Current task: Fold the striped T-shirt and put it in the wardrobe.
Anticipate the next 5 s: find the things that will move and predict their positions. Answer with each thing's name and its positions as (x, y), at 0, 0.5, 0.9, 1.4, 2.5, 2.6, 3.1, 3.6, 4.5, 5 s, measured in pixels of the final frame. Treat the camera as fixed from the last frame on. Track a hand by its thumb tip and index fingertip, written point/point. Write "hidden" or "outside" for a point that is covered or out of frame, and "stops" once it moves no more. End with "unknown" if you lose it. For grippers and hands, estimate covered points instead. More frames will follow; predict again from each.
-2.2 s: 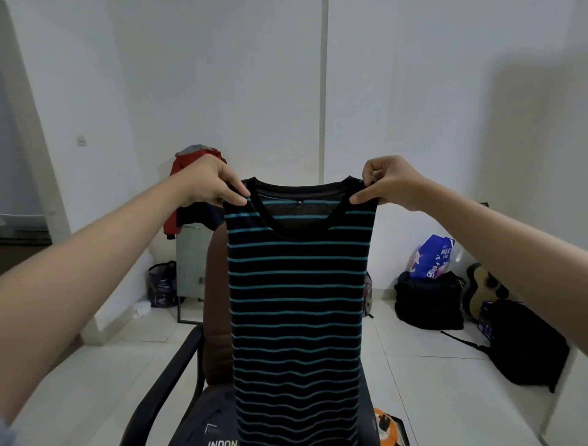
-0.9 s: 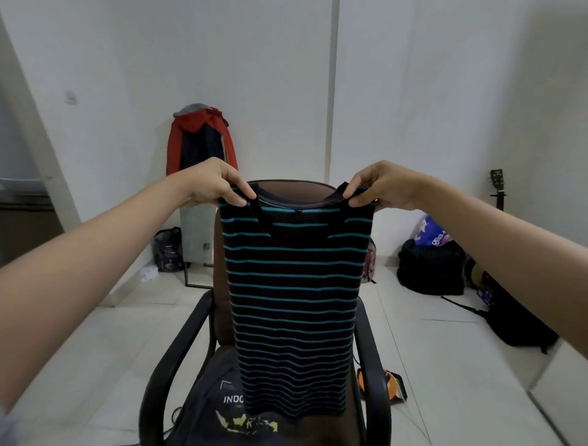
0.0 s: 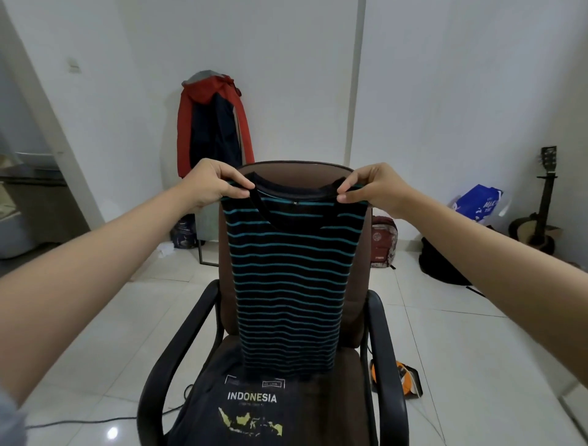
black T-shirt with teal stripes: (290, 285) (287, 404) outside (280, 438) (292, 401) (293, 399) (292, 403) (302, 370) outside hidden
left hand: (247, 198)/(253, 187) (238, 405)/(246, 396) outside outside (267, 375)/(261, 361) (268, 384)/(261, 370) (269, 387)/(270, 371) (266, 357)/(274, 330) outside unknown
right hand: (338, 203)/(341, 195) (331, 399)/(330, 396) outside outside (327, 378)/(341, 370) (326, 383)/(345, 375) (320, 395)/(320, 375) (347, 373)/(350, 349) unknown

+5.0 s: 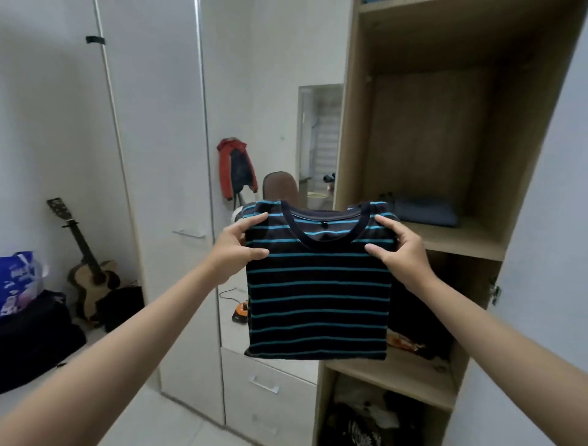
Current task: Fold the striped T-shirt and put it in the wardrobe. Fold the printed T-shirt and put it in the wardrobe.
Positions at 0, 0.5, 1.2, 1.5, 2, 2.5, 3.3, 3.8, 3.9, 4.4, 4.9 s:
black T-shirt with teal stripes: (318, 281) (395, 219) (409, 216) (404, 212) (401, 213) (402, 216) hidden hidden hidden hidden hidden
left hand: (268, 255)/(270, 216) (354, 192)/(355, 168) (387, 187)/(381, 166) (402, 212)/(399, 205) (381, 225)/(374, 221) (337, 279)/(330, 263) outside unknown
right hand: (364, 248)/(373, 216) (439, 190)/(450, 164) (434, 193)/(449, 178) (404, 224)/(417, 215) (430, 229)/(440, 228) (394, 277)/(411, 263) outside unknown

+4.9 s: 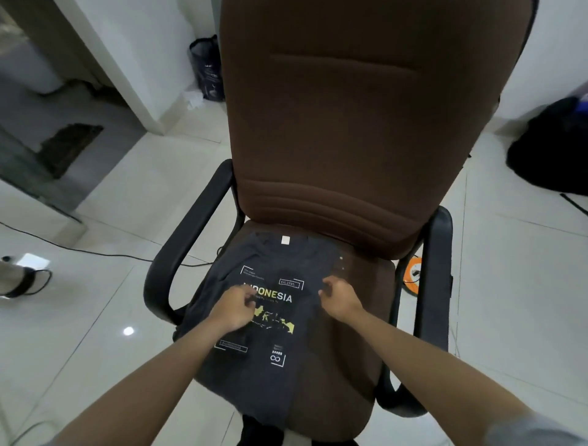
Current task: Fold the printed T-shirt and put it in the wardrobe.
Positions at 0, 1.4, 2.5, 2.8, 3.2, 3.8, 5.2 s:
dark grey Indonesia print T-shirt: (262, 324) (249, 304) outside hidden hidden hidden hidden
left hand: (252, 305)/(255, 295) (240, 246)/(250, 246) (61, 207)/(22, 204) unknown
right hand: (320, 292)/(325, 284) (306, 267)/(309, 260) outside unknown

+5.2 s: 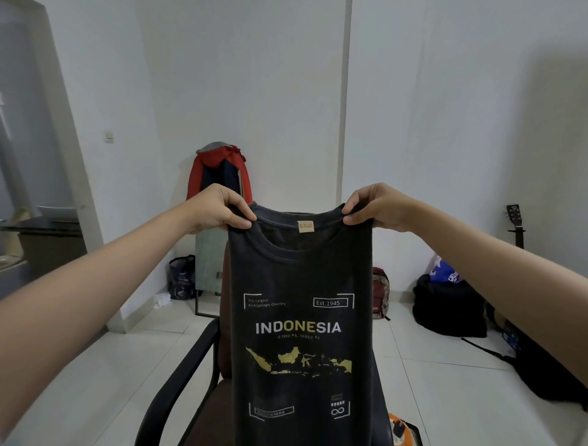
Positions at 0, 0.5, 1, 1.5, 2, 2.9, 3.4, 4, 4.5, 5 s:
dark grey Indonesia print T-shirt: (301, 340) (276, 320) (260, 289) (256, 269) (242, 396) outside outside outside outside (286, 435)
left hand: (249, 226)/(255, 220) (238, 222)/(245, 215) (238, 220)/(243, 213) (236, 219)/(241, 212) (202, 368)/(211, 359) outside (232, 425)/(237, 421) (233, 441)/(233, 434) outside/(246, 445) (264, 416)/(275, 393)
right hand: (347, 223)/(347, 213) (321, 221)/(321, 213) (304, 221)/(303, 213) (299, 222)/(297, 214) (303, 367)/(301, 357) outside (299, 431)/(299, 424) (300, 445)/(310, 431) outside (321, 430)/(323, 404)

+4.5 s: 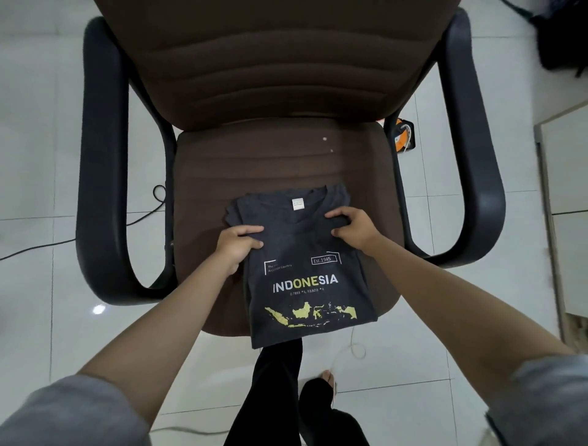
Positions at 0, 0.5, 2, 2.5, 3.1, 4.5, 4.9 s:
dark grey Indonesia print T-shirt: (303, 269) (354, 258) hidden hidden hidden hidden hidden
left hand: (262, 246)/(263, 229) (303, 231)/(316, 196) unknown
right hand: (334, 235)/(326, 219) (404, 236)/(403, 196) unknown

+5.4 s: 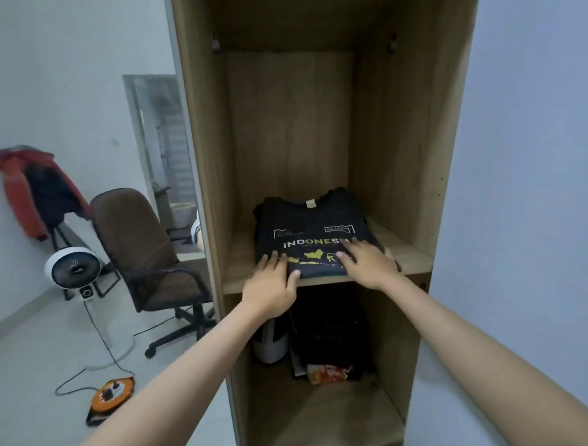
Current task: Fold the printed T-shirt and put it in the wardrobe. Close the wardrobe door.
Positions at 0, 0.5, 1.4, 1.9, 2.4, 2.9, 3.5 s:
white wardrobe door: (514, 230) (514, 230) outside (573, 350) (377, 259) (342, 232) (336, 239)
left hand: (296, 269)/(284, 250) (360, 417)/(349, 369) outside outside (252, 410)/(236, 357) (234, 332)/(216, 264) (235, 326)/(214, 259)
right hand: (338, 250)/(342, 237) (432, 391)/(429, 347) unknown

